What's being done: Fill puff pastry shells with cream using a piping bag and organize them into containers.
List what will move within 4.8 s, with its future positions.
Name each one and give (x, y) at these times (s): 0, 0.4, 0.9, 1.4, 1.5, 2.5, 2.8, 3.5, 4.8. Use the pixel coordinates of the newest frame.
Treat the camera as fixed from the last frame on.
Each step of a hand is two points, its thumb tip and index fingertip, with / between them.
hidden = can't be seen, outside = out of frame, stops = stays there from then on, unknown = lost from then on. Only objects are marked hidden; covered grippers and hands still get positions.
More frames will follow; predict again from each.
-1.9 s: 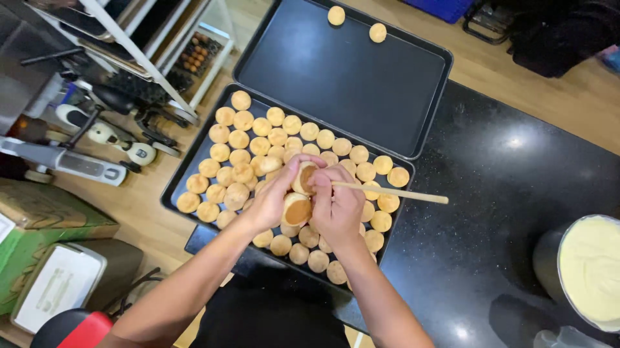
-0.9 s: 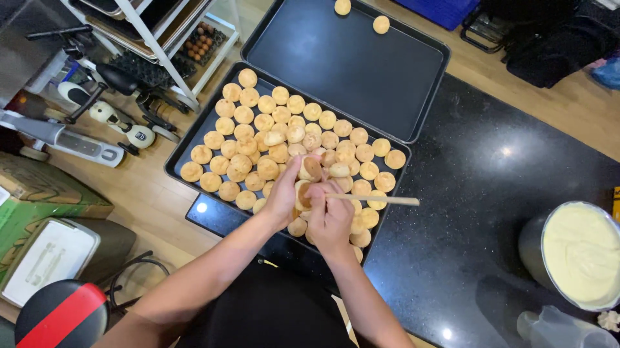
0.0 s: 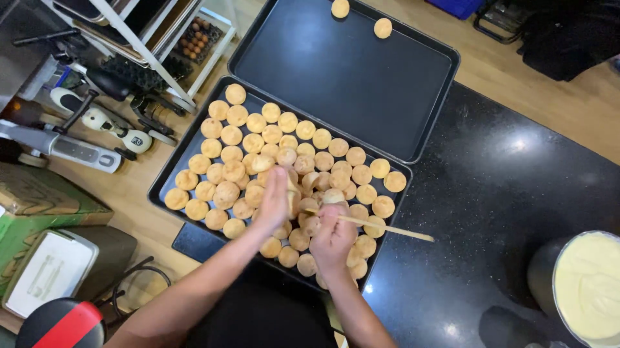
wooden chopstick: (370, 224) (427, 165) (520, 149) (495, 155) (494, 152) (445, 298) (441, 230) (347, 263) (387, 220)
round puff shell: (340, 9) (340, 9) (373, 10) hidden hidden (358, 268) (342, 264) (291, 224) hidden
round puff shell: (383, 28) (383, 28) (383, 28) (390, 60) (390, 67) (363, 218) (350, 213) (307, 187) hidden
left hand: (281, 171)/(291, 167) (276, 101)/(252, 88) (369, 22)/outside (403, 55)/(400, 36) (404, 60)/(403, 46) (362, 216)/(382, 222) (350, 215)/(367, 217) (280, 178)/(310, 188) (302, 187)/(289, 158)
right hand: (330, 209)/(321, 215) (388, 152)/(372, 161) (480, 129)/(460, 139) (460, 136)/(441, 143) (458, 135)/(440, 143) (395, 248)/(383, 246) (384, 220)/(369, 231) (290, 230)/(286, 238) (358, 206)/(344, 212)

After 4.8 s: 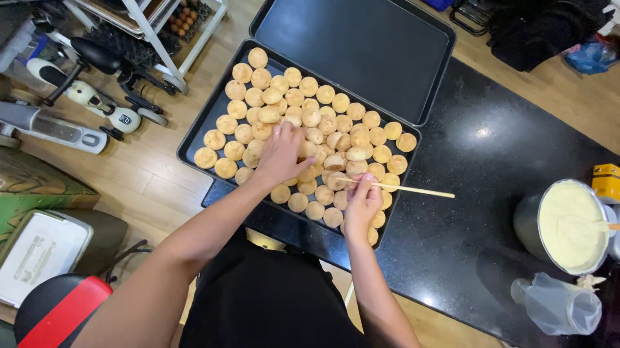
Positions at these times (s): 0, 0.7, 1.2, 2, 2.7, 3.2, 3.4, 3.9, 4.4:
wooden chopstick: (397, 188) (429, 103) (438, 72) outside outside outside outside outside outside
empty black baking tray: (354, 50) (354, 50) (353, 17) (311, 45) outside outside outside outside hidden
left hand: (315, 160)/(302, 132) (245, 18)/(233, 9) outside/(254, 1) (152, 6)/(155, 23) outside outside outside outside outside
right hand: (370, 175)/(356, 183) (406, 121)/(398, 122) (427, 92)/(427, 97) (411, 98)/(413, 106) outside outside outside outside outside/(92, 11)

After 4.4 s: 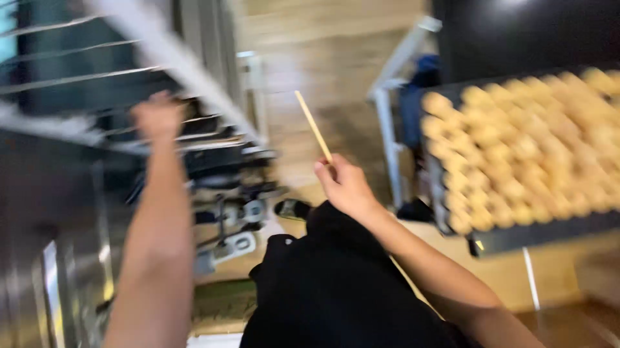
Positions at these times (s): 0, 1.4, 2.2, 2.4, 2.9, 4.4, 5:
wooden chopstick: (316, 130) outside outside outside outside outside outside
left hand: (174, 103)/(163, 104) outside outside outside outside outside outside
right hand: (317, 165)/(321, 165) outside outside outside outside outside outside

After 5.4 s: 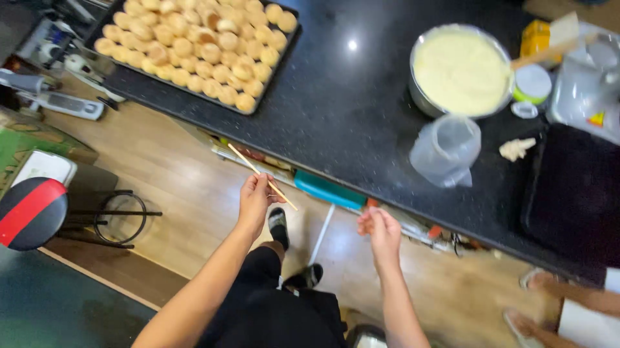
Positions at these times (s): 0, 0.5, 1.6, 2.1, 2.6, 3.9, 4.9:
wooden chopstick: (263, 177) (297, 104) (324, 53) (253, 48) (230, 48) (478, 173) (465, 167)
black tray full of puff shells: (194, 41) (194, 41) (200, 27) (211, 31) (190, 16) (229, 32) (229, 32)
left hand: (264, 173)/(272, 180) (308, 140)/(305, 142) (213, 125)/(199, 117) (141, 107)/(144, 96) (131, 60)/(109, 41) (409, 73)/(414, 91) (275, 164)/(289, 165)
right hand: (374, 210)/(364, 217) (318, 132)/(311, 149) (321, 95)/(322, 99) (267, 90)/(270, 91) (235, 94)/(239, 88) (468, 192)/(449, 193) (467, 180)/(481, 174)

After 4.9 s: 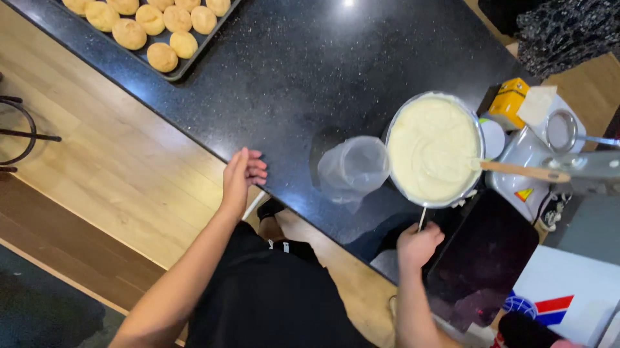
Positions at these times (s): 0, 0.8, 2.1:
wooden chopstick: (422, 218) (320, 227) (320, 227)
left hand: (243, 151)/(258, 155) (123, 248)/(131, 249) (86, 241)/(73, 232)
right hand: (416, 225)/(430, 224) (291, 224)/(299, 222) (200, 229)/(197, 225)

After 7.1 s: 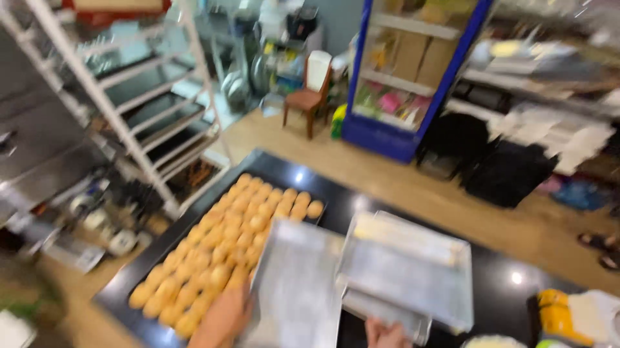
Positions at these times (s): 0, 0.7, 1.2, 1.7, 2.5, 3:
large rectangular metal pan: (295, 285) (282, 235) (347, 240) (326, 216) hidden hidden
stack of smaller metal pans: (405, 273) (369, 240) (387, 252) (361, 258) (351, 258) (355, 268)
left hand: (253, 302)/(248, 294) (242, 260)/(232, 261) (309, 248)/(301, 248) (309, 217)/(308, 221) unknown
right hand: (402, 330)/(394, 332) (360, 282)/(355, 282) (350, 289)/(344, 286) (349, 300)/(338, 302) (339, 307)/(326, 309) (344, 316)/(332, 318)

